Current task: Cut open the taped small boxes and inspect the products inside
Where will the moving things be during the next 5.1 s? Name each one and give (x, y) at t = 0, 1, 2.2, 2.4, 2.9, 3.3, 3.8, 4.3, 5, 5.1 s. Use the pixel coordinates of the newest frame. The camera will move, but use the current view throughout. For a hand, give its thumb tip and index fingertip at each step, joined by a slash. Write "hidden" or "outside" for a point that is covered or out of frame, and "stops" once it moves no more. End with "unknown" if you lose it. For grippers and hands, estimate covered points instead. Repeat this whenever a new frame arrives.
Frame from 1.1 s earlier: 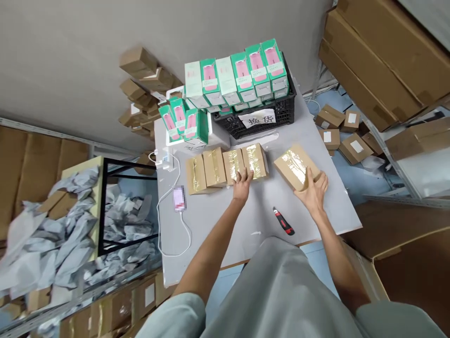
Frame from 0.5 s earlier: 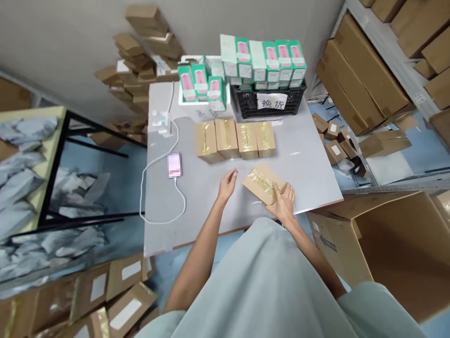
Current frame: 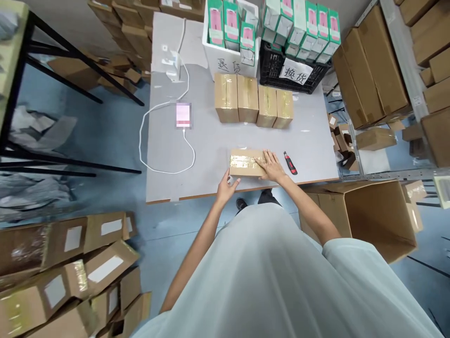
left hand: (240, 178)/(230, 167) (235, 176)/(234, 166) (236, 174)/(231, 169) (230, 164)/(228, 162) (229, 160)/(228, 161) (237, 175)/(230, 164) (235, 170)/(234, 162) (236, 161)/(235, 164) (236, 173)/(235, 168) (235, 168)/(234, 165)
right hand: (260, 179)/(255, 157) (262, 173)/(266, 166) (266, 167)/(266, 167) (271, 156)/(269, 161) (271, 152)/(274, 165) (271, 173)/(269, 163) (266, 167)/(265, 164) (266, 160)/(268, 168) (268, 167)/(267, 163) (271, 162)/(269, 159)

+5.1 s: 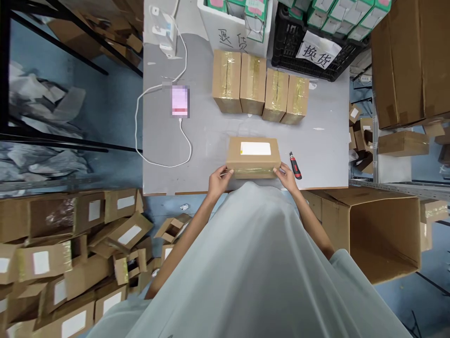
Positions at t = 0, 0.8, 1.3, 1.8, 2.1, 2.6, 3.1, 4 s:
small taped cardboard box: (253, 157) (252, 163) (265, 162) (251, 162) (261, 161) (268, 161) (246, 164) (255, 162)
left hand: (233, 170)/(232, 166) (220, 157)/(225, 163) (245, 158)/(247, 162) (236, 162)/(233, 160) (231, 159)/(233, 163) (246, 161)/(244, 161) (221, 164)/(221, 161) (241, 162)/(236, 162)
right hand: (272, 169)/(272, 162) (275, 160)/(279, 171) (271, 161)/(275, 152) (265, 161)/(260, 156) (278, 161)/(271, 159) (284, 164)/(286, 155) (268, 162)/(263, 160) (264, 165)/(267, 153)

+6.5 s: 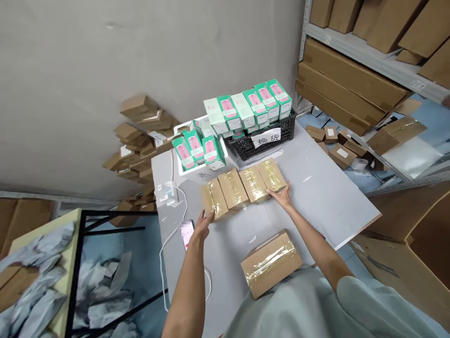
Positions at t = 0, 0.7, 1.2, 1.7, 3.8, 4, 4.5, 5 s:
small taped cardboard box: (271, 264) (271, 264) (271, 264) (274, 263) (275, 265) (275, 266) (279, 264) (269, 274)
row of four taped cardboard boxes: (243, 188) (271, 174) (275, 174) stops
red and black utility knife: (313, 229) (313, 229) (313, 229) (314, 224) hidden (302, 250) (323, 234) (310, 254)
left hand: (218, 205)/(207, 207) (245, 194)/(239, 188) (253, 217)/(239, 207) (271, 278)/(247, 245) (274, 276)/(253, 243) (273, 275)/(252, 243) (274, 273)/(252, 242) (257, 285)/(240, 252)

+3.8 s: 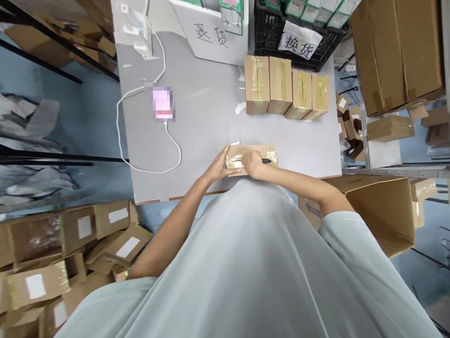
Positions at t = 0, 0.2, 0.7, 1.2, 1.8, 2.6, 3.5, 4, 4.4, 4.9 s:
small taped cardboard box: (250, 159) (250, 160) (254, 160) (244, 161) (268, 159) (270, 158) (269, 156) (268, 157) (268, 155) (277, 150)
red and black utility knife: hidden (276, 162) (301, 158) (281, 170) (294, 159) (261, 169) (252, 170) (267, 183) (298, 166) (299, 149)
left hand: (241, 172)/(229, 144) (241, 172)/(229, 144) (242, 171)/(229, 144) (223, 172)/(214, 144) (255, 167)/(248, 153) (256, 150)/(249, 146) (250, 149)/(250, 145) (249, 148)/(250, 144) (280, 155)/(281, 147) (287, 155)/(281, 148)

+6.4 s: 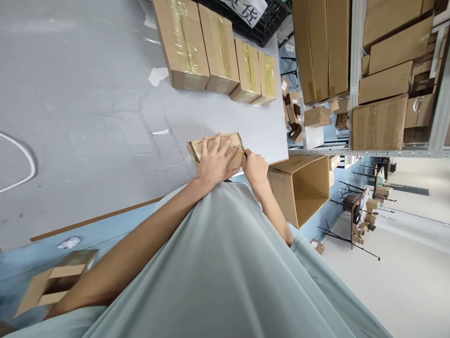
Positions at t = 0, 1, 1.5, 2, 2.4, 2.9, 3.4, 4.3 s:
small taped cardboard box: (217, 152) (217, 154) (209, 156) (189, 166) (202, 154) stops
red and black utility knife: (245, 154) (247, 160) (253, 165) (226, 157) (238, 147) (190, 164) (189, 161) (254, 144)
left hand: (241, 167)/(245, 150) (237, 170)/(239, 150) (229, 175)/(227, 152) (180, 181)/(165, 168) (180, 168)/(169, 157) (179, 169)/(173, 151) (180, 168)/(174, 150) (184, 163)/(167, 151)
right hand: (246, 159)/(245, 157) (249, 165)/(247, 158) (252, 163)/(248, 157) (220, 149)/(225, 157) (236, 146)/(234, 149) (189, 166)/(188, 160) (189, 163)/(188, 159) (250, 145)/(242, 147)

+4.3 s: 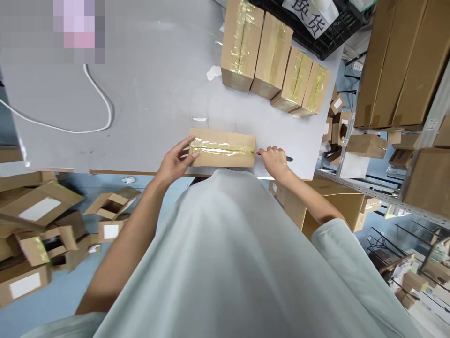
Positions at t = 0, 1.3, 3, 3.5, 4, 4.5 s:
small taped cardboard box: (223, 148) (226, 146) (222, 139) (223, 143) (221, 141) (221, 137)
red and black utility knife: (276, 156) (254, 142) (197, 155) (220, 158) (241, 160) (261, 162)
left hand: (200, 153)/(195, 137) (208, 142)/(207, 130) (195, 123)/(197, 122) (193, 124)/(196, 125) (193, 124)/(194, 123) (241, 149)/(241, 139)
right hand: (270, 155)/(263, 155) (242, 144)/(248, 144) (197, 163)/(198, 160) unknown

